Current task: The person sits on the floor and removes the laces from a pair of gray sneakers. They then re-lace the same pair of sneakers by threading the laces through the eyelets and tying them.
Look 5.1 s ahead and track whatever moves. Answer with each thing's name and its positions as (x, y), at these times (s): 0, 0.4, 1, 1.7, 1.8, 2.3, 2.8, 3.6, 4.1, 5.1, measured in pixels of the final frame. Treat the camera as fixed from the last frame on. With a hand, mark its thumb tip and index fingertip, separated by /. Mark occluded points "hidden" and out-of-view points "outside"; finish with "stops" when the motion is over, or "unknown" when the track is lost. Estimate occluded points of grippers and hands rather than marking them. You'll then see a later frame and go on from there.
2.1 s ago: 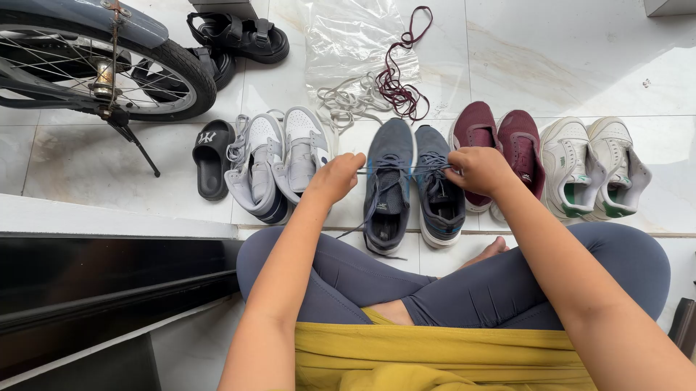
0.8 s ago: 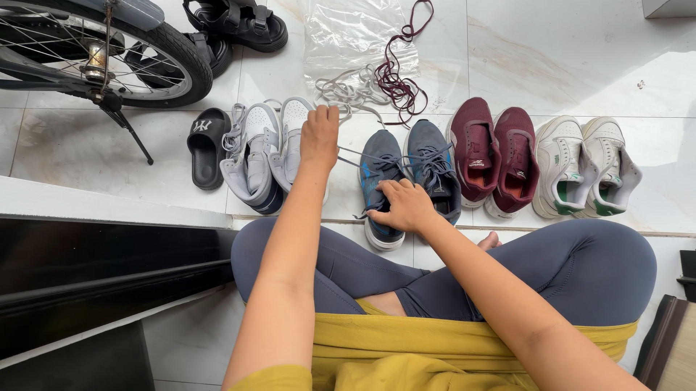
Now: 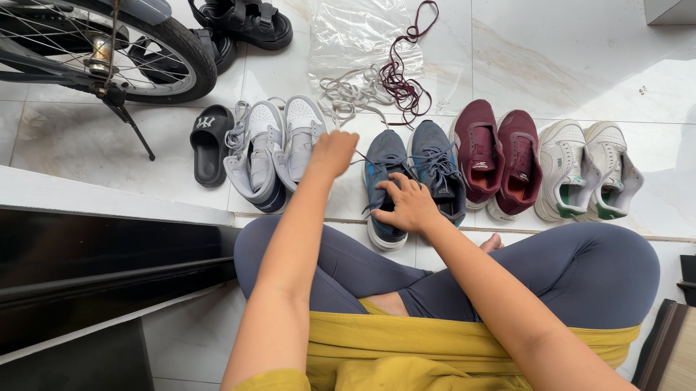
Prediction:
gray shoelace: (372, 163) (339, 142) (371, 163) (374, 164) (373, 164) (374, 164) (375, 162) (448, 147) (406, 170) (392, 170)
left hand: (352, 148)/(352, 147) (291, 116)/(290, 110) (374, 167)/(374, 169) (370, 159)/(370, 164) (368, 157)/(368, 164) (376, 163)/(366, 168) (361, 141)/(338, 134) (416, 187)/(406, 187) (370, 169)/(377, 151) (424, 238)/(426, 243)
right hand: (375, 215)/(380, 185) (376, 215)/(381, 186) (374, 215)/(381, 186) (373, 215)/(382, 175) (373, 216)/(385, 175) (374, 214)/(382, 180) (378, 208)/(384, 189) (545, 122)/(545, 115) (435, 206)/(431, 205) (409, 159)/(405, 154)

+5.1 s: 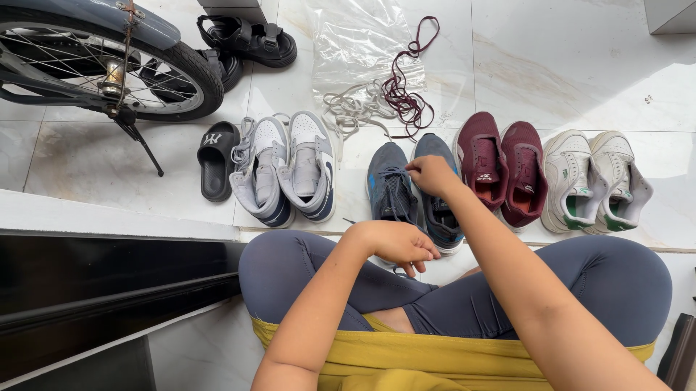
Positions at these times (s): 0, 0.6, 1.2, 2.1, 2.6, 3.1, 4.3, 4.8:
gray shoelace: (394, 185) (391, 180) (395, 178) (398, 180) (397, 178) (394, 182) (410, 173) (412, 173)
left hand: (426, 254)/(429, 258) (421, 209)/(395, 192) (422, 221)/(394, 196) (414, 220)/(387, 194) (416, 211)/(397, 198) (381, 200)/(377, 173) (375, 204)/(377, 181) (376, 204)/(377, 181)
right hand: (410, 173)/(407, 168) (398, 167)/(401, 167) (404, 163)/(415, 155) (411, 177)/(419, 175) (408, 168)/(407, 171) (408, 160)/(410, 166) (450, 156)/(451, 123) (450, 153)/(450, 150)

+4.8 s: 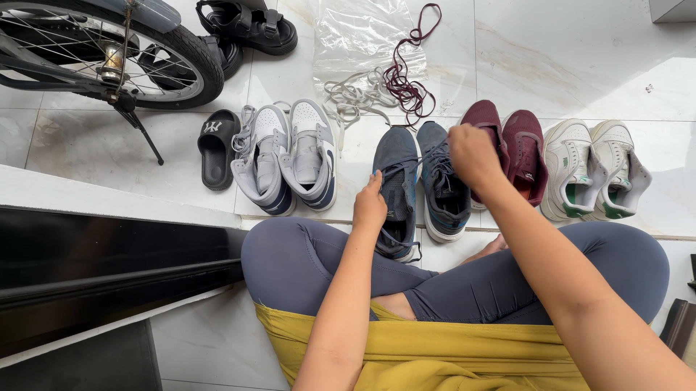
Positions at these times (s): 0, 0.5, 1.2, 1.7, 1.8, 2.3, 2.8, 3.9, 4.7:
gray shoelace: (413, 161) (405, 165) (406, 164) (394, 173) (392, 175) (397, 169) (391, 173) (376, 154) (385, 157)
left hand: (378, 192)/(379, 170) (379, 192)/(379, 170) (379, 193)/(377, 174) (389, 189)/(381, 176) (392, 188)/(381, 176) (396, 184)/(388, 169) (384, 173)/(383, 169) (356, 139)/(344, 152) (375, 141)/(378, 139)
right hand: (452, 141)/(452, 138) (420, 168)/(414, 154) (418, 147)/(429, 152) (396, 176)/(394, 169) (394, 173)/(393, 168) (402, 160)/(407, 156) (412, 196)/(419, 191) (428, 191)/(421, 173) (428, 192)/(423, 175)

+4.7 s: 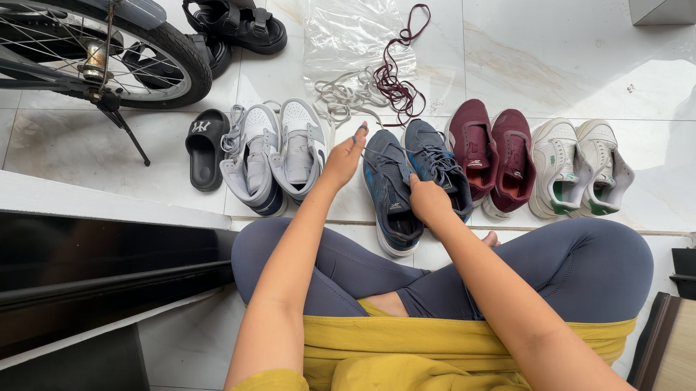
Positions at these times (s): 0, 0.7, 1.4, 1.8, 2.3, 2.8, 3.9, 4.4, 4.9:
gray shoelace: (375, 156) (346, 142) (367, 110) (401, 103) (391, 157) (385, 158) (387, 156) (388, 160) (379, 161)
left hand: (366, 140)/(369, 138) (305, 127)/(300, 134) (357, 95)/(341, 78) (381, 93)/(376, 71) (371, 166)/(376, 165) (370, 185)/(358, 183) (378, 168)/(367, 173) (379, 171)/(369, 181) (365, 170)/(358, 172)
right hand: (419, 191)/(414, 174) (417, 190)/(413, 176) (413, 189)/(412, 179) (412, 192)/(395, 169) (379, 201)/(392, 181) (383, 212)/(390, 201) (379, 212)/(397, 186) (379, 182)/(389, 183) (390, 170)/(398, 172)

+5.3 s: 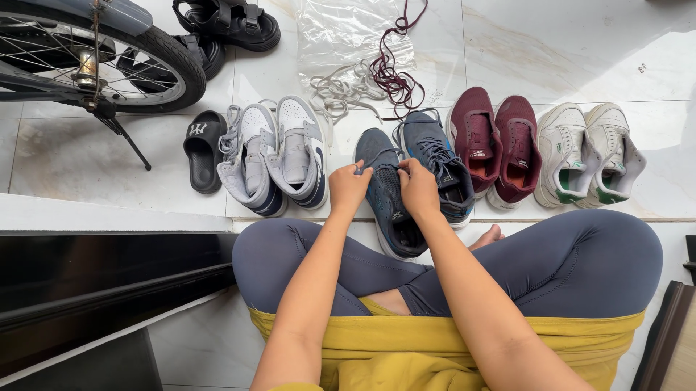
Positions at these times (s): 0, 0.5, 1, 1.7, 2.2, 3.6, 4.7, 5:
gray shoelace: (376, 161) (368, 171) (314, 171) (342, 168) (368, 156) (301, 155) (348, 174) (356, 169)
left hand: (371, 169)/(361, 162) (346, 168)/(345, 167) (229, 157)/(231, 157) (343, 152)/(331, 134) (371, 176)/(374, 151) (222, 132)/(239, 131) (357, 170)/(347, 165) (385, 169)/(385, 167)
right hand: (398, 171)/(401, 163) (404, 169)/(404, 165) (407, 168)/(408, 167) (416, 171)/(418, 167) (411, 171)/(414, 169) (404, 170)/(410, 172) (398, 176)/(402, 157) (399, 176)/(403, 157)

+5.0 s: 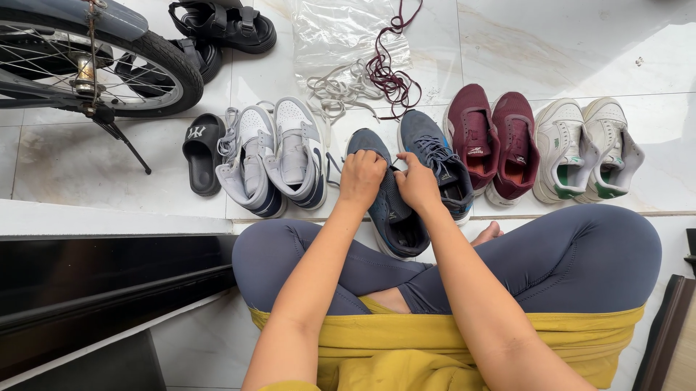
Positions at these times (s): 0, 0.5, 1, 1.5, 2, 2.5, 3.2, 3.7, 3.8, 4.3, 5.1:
left hand: (381, 168)/(382, 166) (389, 171)/(387, 165) (386, 172)/(378, 166) (367, 160)/(361, 161) (376, 171)/(371, 162) (373, 171)/(368, 166) (374, 175)/(371, 162) (382, 176)/(383, 165) (381, 172)/(383, 164) (379, 173)/(369, 164) (372, 174)/(366, 165)

